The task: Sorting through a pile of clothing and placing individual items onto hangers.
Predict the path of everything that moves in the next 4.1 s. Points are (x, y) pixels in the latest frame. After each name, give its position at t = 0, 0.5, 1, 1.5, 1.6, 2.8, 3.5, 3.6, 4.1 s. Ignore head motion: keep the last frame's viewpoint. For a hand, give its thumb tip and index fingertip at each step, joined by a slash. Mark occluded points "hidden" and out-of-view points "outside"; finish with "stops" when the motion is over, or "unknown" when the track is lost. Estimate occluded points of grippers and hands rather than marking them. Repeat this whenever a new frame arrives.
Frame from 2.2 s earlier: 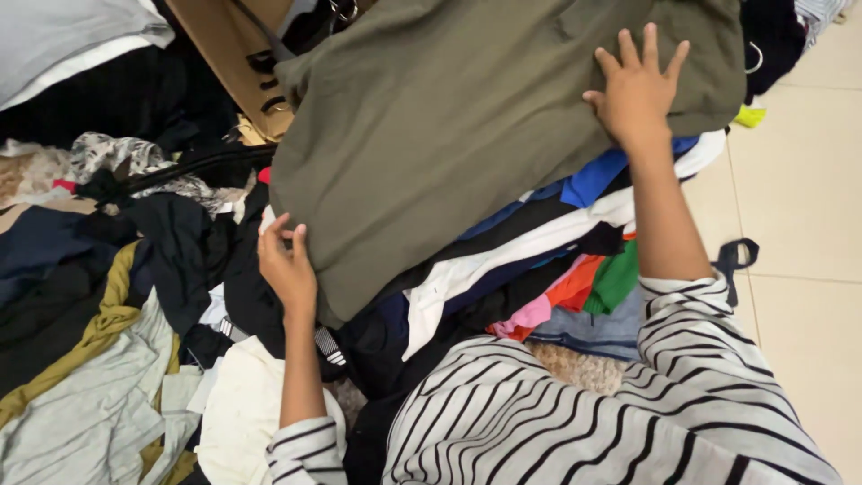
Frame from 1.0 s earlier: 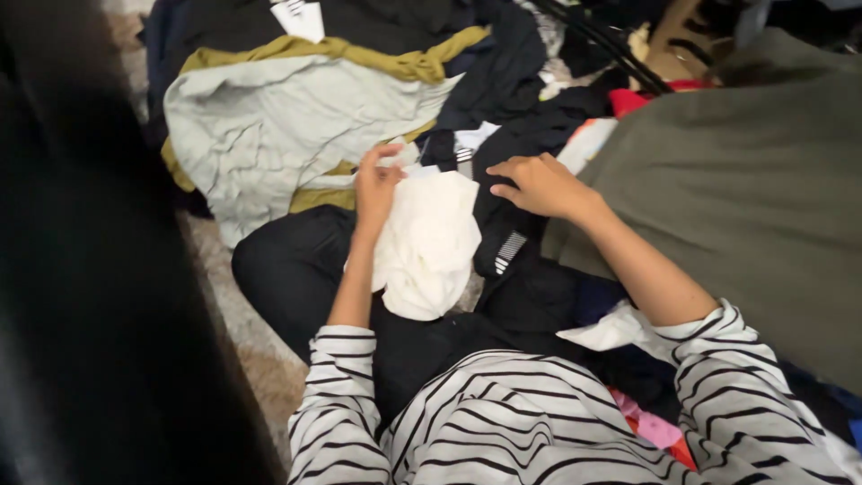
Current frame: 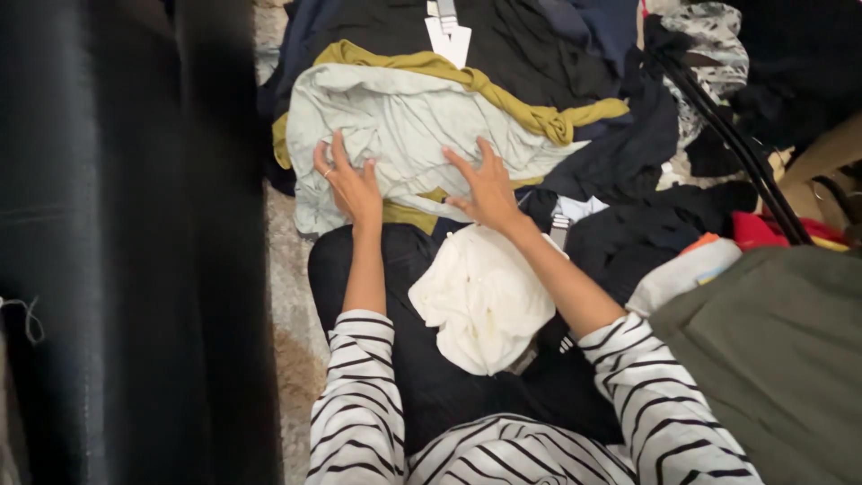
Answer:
light grey A87 long-sleeve shirt: (411, 135) (402, 139) (443, 157) (430, 102) (435, 102) (439, 121) (434, 117) (440, 120) (466, 123)
left hand: (373, 164)/(344, 136) (282, 195)/(269, 186) (253, 158)/(239, 146) (389, 168)/(379, 173) (408, 202)/(382, 187) (359, 163)/(322, 132) (399, 178)/(387, 169) (454, 201)/(449, 187) (500, 181)/(506, 175)
right hand: (451, 200)/(447, 150) (524, 133)/(524, 129) (673, 99)/(672, 105) (556, 143)/(556, 131) (532, 164)/(536, 151) (585, 122)/(585, 107) (539, 163)/(555, 152) (522, 165)/(524, 172) (556, 146)/(548, 140)

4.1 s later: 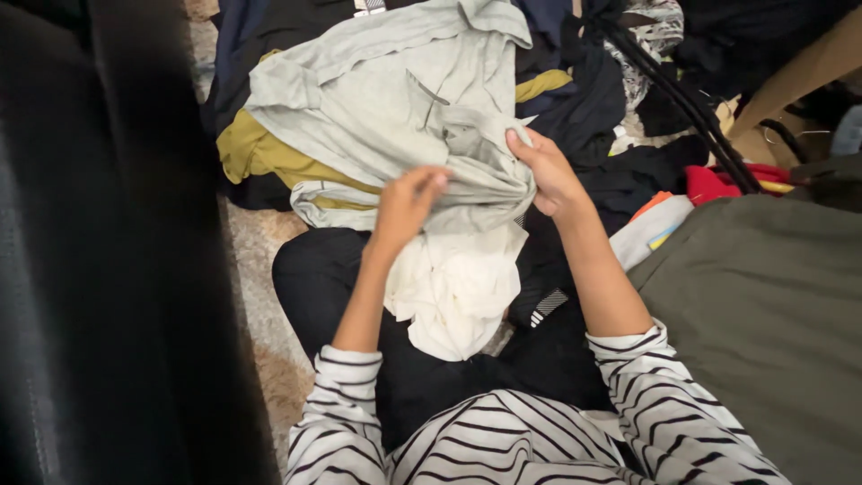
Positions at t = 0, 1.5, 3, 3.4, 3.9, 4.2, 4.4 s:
light grey A87 long-sleeve shirt: (411, 121) (430, 153) (424, 202) (422, 163) (419, 130) (419, 132) (412, 138)
left hand: (448, 178)/(454, 170) (394, 276)/(372, 258) (328, 237)/(300, 180) (293, 144)/(297, 106) (364, 156)/(347, 171) (380, 179)/(359, 177) (339, 184)/(322, 179)
right hand: (503, 133)/(496, 127) (499, 200)/(475, 185) (555, 163)/(537, 143) (570, 86)/(563, 70) (492, 137)/(500, 130) (472, 147)/(474, 184) (468, 149)/(477, 160)

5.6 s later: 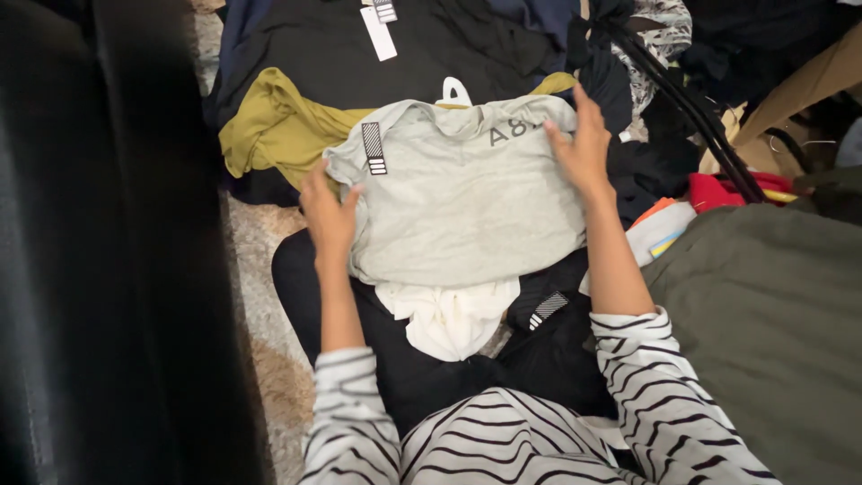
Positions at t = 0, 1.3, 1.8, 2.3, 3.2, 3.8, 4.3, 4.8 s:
light grey A87 long-sleeve shirt: (461, 195) (451, 172) (447, 170) (445, 172) (443, 185) (440, 185) (448, 178) (448, 178)
black plastic hanger: (671, 94) (671, 94) (671, 94) (671, 94) (671, 94) (671, 94) (671, 94) (693, 88)
left hand: (358, 188)/(326, 162) (356, 186)/(343, 180) (334, 192)/(321, 185) (292, 190)/(299, 182) (373, 166)/(348, 139) (370, 173)/(346, 142) (372, 178)/(353, 148) (381, 173)/(395, 162)
right hand: (546, 123)/(575, 87) (538, 133)/(546, 113) (532, 163)/(559, 108) (500, 209)/(503, 200) (490, 166)/(496, 135) (487, 161)/(493, 141) (503, 171)/(504, 153) (712, 130)/(731, 111)

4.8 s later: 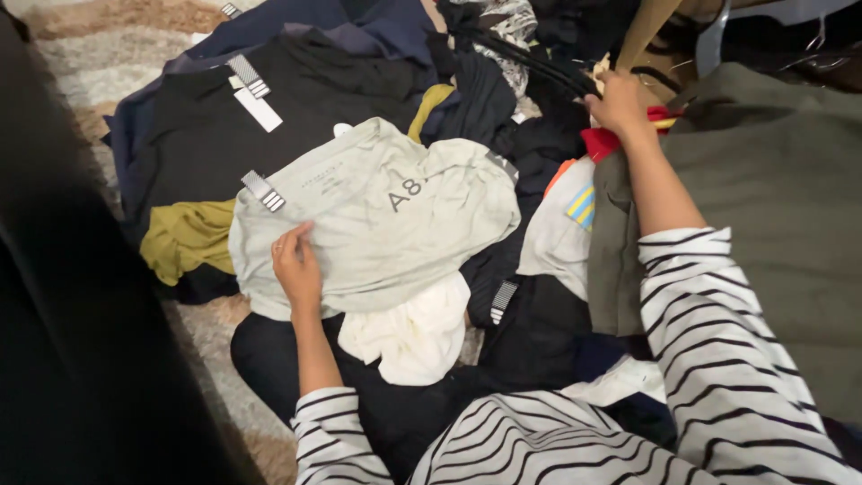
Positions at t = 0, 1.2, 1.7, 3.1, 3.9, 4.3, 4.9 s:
light grey A87 long-sleeve shirt: (370, 218) (370, 218) (370, 218) (377, 222) (377, 229) (381, 234) (373, 232)
black plastic hanger: (552, 70) (451, 172) (411, 167) (375, 160) (366, 167) (351, 190) (281, 190)
left hand: (302, 241)/(311, 226) (408, 238)/(423, 229) (417, 228)/(427, 220) (250, 210)/(247, 207) (249, 221)/(247, 215) (265, 225)/(263, 220) (269, 225)/(250, 223)
right hand: (583, 98)/(592, 77) (492, 155)/(485, 145) (423, 222)/(412, 189) (405, 164)/(403, 157) (398, 165)/(392, 156) (367, 187)/(357, 178) (378, 151)/(375, 152)

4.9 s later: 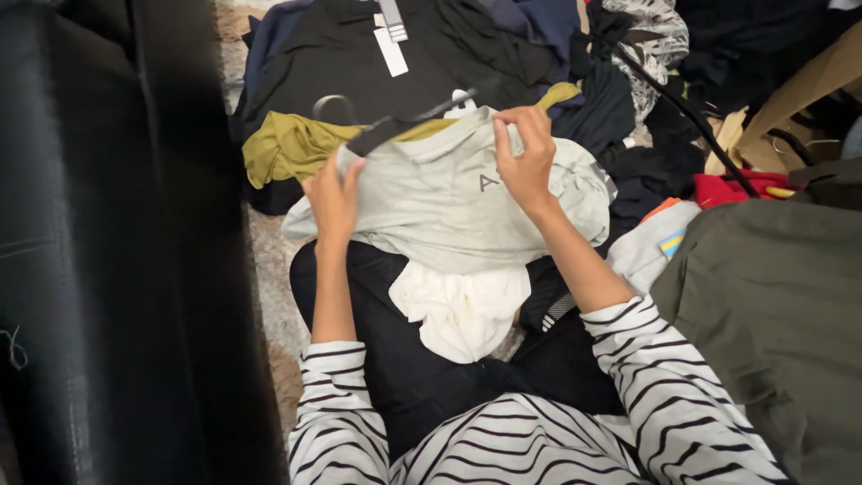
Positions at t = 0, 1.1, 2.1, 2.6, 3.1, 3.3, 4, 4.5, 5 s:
light grey A87 long-sleeve shirt: (451, 199) (459, 199) (462, 207) (461, 200) (467, 193) (458, 159) (457, 144) (453, 138) (459, 141)
black plastic hanger: (380, 132) (399, 154) (420, 154) (446, 125) (447, 100) (462, 34) outside (455, 29) (455, 29)
left hand: (365, 159)/(346, 152) (360, 178)/(350, 176) (393, 167)/(384, 159) (361, 166)/(351, 159) (345, 147)/(320, 129) (349, 158)/(304, 151) (347, 157)/(338, 156) (420, 199)/(410, 204) (419, 219)/(417, 219)
right hand: (493, 121)/(490, 121) (521, 131)/(515, 103) (486, 141)/(496, 129) (524, 126)/(535, 122) (556, 106)/(567, 102) (563, 74)/(570, 69) (526, 34)/(534, 23) (515, 153)/(530, 117) (538, 181)/(564, 185)

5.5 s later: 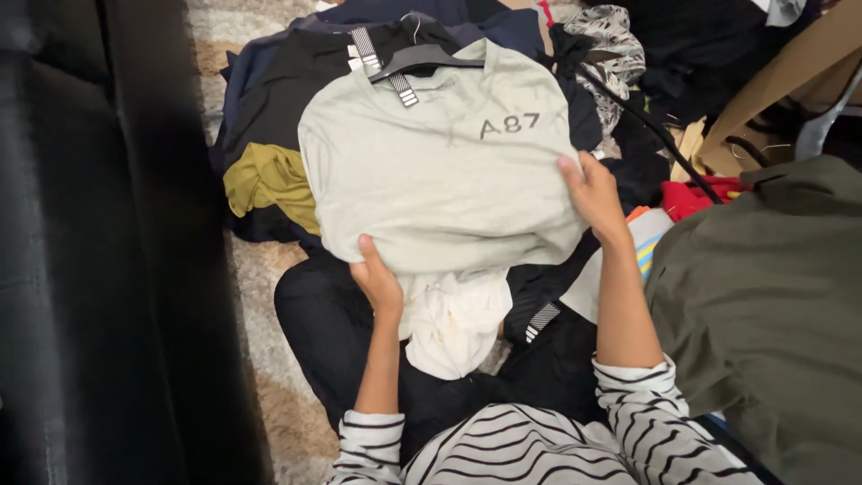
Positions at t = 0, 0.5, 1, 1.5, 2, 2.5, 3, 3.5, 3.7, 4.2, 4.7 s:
light grey A87 long-sleeve shirt: (442, 168) (438, 180) (438, 192) (431, 180) (434, 185) (432, 217) (436, 218) (443, 211) (440, 215) (442, 224) (434, 236)
black plastic hanger: (423, 57) (423, 57) (423, 57) (423, 57) (423, 57) (423, 57) (423, 57) (423, 57) (423, 57) (409, 92) (424, 106)
left hand: (363, 236)/(366, 225) (305, 234)/(303, 229) (355, 275)/(330, 288) (368, 277)/(349, 252) (396, 310)/(378, 287) (309, 290)/(310, 280) (373, 273)/(344, 257) (402, 247)/(398, 233) (404, 248)/(399, 232) (403, 248)/(398, 234) (359, 214)/(347, 202)
right hand: (562, 164)/(565, 166) (542, 201)/(556, 182) (551, 224)/(586, 228) (535, 193)/(542, 151) (528, 260)/(529, 236) (573, 248)/(583, 236) (490, 247)/(484, 223) (481, 199)/(479, 193) (464, 126)/(463, 95) (453, 114)/(455, 101) (475, 123)/(480, 108)

